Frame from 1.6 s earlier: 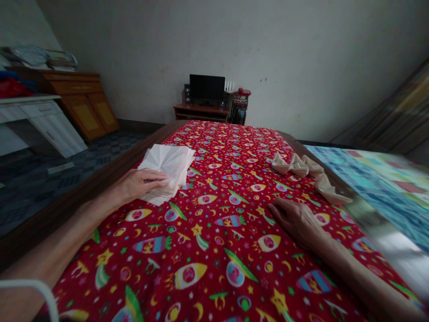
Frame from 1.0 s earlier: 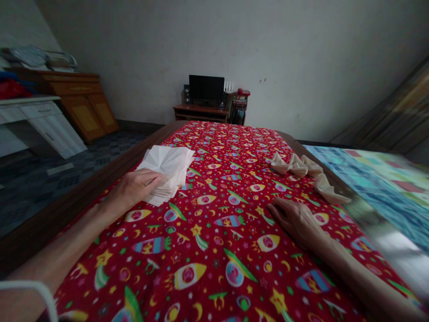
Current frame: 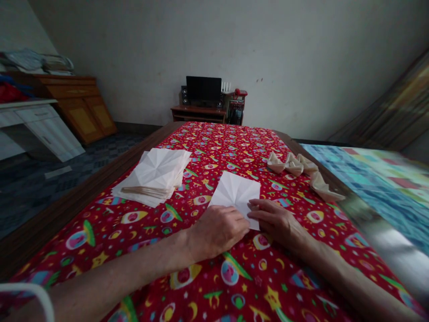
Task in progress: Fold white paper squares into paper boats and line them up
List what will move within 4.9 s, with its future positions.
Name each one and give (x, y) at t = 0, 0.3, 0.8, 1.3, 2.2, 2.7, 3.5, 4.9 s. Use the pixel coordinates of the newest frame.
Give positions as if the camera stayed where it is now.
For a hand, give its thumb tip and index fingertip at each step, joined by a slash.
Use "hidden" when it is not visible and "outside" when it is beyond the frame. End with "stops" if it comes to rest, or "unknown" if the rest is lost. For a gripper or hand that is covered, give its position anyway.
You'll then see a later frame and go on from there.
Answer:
left hand: (247, 231)/(245, 231) (215, 224)/(231, 211) (213, 211)/(222, 213) (216, 204)/(211, 215) (217, 193)/(209, 203) (216, 199)/(208, 206) (220, 199)/(230, 194) (232, 218)/(244, 212)
right hand: (259, 219)/(248, 217) (260, 225)/(248, 218) (266, 221)/(254, 220) (261, 210)/(261, 218) (254, 196)/(258, 205) (253, 198)/(257, 204) (253, 198)/(256, 203) (245, 212)/(239, 194)

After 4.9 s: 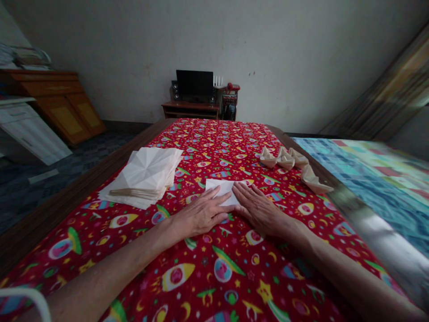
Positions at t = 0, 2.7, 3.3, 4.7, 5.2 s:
white paper square: (225, 193) (226, 193) (227, 191) (222, 200) (224, 202)
left hand: (225, 216)/(237, 209) (204, 207)/(207, 210) (206, 209)/(216, 196) (210, 214)/(220, 213) (209, 209)/(214, 210)

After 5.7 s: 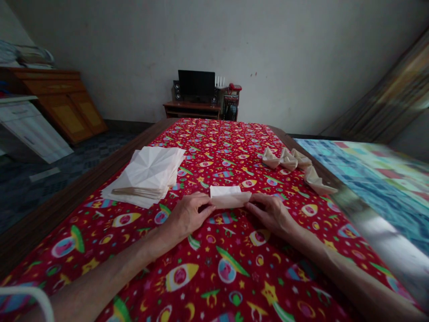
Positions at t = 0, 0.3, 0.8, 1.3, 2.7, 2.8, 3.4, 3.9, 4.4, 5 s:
left hand: (214, 206)/(214, 209) (213, 200)/(211, 199) (212, 200)/(209, 174) (215, 199)/(219, 193) (232, 220)/(241, 205) (232, 220)/(241, 205) (232, 220)/(240, 207) (232, 221)/(240, 206) (229, 220)/(237, 208) (214, 220)/(223, 207)
right hand: (247, 204)/(247, 210) (243, 199)/(246, 207) (242, 197)/(246, 205) (242, 196)/(244, 198) (238, 187)/(240, 191) (238, 187)/(240, 192) (239, 189)/(241, 193) (239, 190)/(240, 193) (239, 214)/(227, 199) (248, 226)/(239, 207)

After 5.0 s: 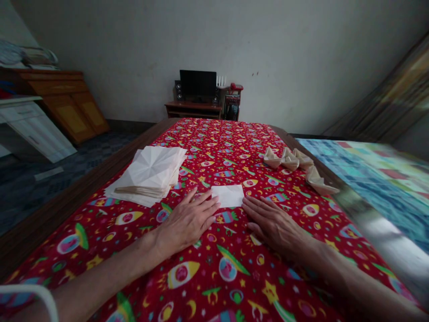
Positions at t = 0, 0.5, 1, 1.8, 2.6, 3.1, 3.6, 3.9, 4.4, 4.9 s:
left hand: (216, 218)/(224, 206) (218, 215)/(224, 209) (215, 207)/(219, 207) (220, 208)/(232, 198) (219, 198)/(225, 194) (226, 218)/(229, 215) (226, 217)/(230, 215) (224, 209)/(224, 215) (222, 202)/(219, 208) (222, 204)/(218, 209)
right hand: (249, 225)/(240, 206) (248, 212)/(241, 207) (240, 199)/(246, 201) (246, 209)/(245, 212) (245, 209)/(243, 210) (241, 215)/(241, 219) (244, 216)/(240, 219) (243, 213)/(243, 217) (246, 212)/(247, 216) (243, 239)/(236, 237)

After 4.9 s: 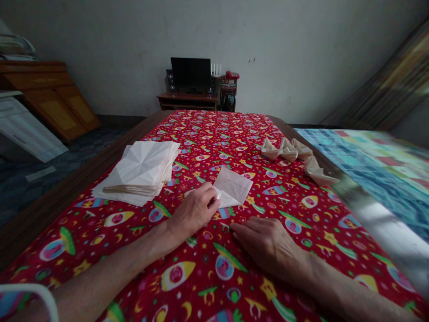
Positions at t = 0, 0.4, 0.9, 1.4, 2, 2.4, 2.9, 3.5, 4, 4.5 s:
left hand: (218, 199)/(215, 205) (218, 200)/(214, 206) (217, 199)/(214, 205) (218, 198)/(214, 204) (218, 199)/(223, 194) (224, 221)/(239, 207) (215, 223)/(225, 209) (217, 212)/(215, 216) (215, 200)/(225, 199) (222, 210)/(227, 201)
right hand: (240, 236)/(233, 233) (245, 222)/(237, 208) (244, 221)/(239, 210) (244, 221)/(238, 208) (243, 218)/(239, 210) (244, 217)/(239, 210) (244, 218)/(240, 213) (241, 202)/(244, 205) (249, 194)/(246, 190) (247, 213)/(245, 209)

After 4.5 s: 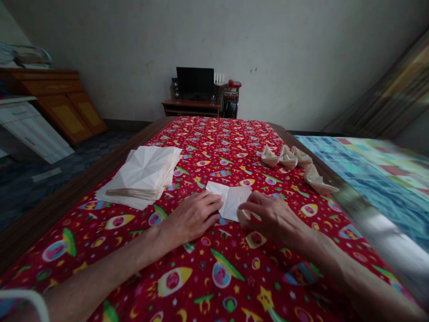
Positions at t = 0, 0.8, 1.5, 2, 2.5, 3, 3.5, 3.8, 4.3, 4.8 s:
left hand: (220, 215)/(226, 207) (214, 214)/(226, 207) (213, 216)/(226, 211) (212, 220)/(228, 212) (213, 224)/(226, 216) (212, 232)/(226, 215) (206, 211)/(224, 208) (204, 216)/(225, 215) (203, 227)/(226, 217) (205, 227)/(226, 218)
right hand: (245, 219)/(244, 215) (238, 222)/(235, 226) (231, 205)/(238, 210) (231, 205)/(239, 208) (231, 205)/(239, 209) (233, 204)/(238, 204) (238, 221)/(227, 222) (237, 224)/(226, 223) (237, 226)/(224, 219) (249, 228)/(239, 216)

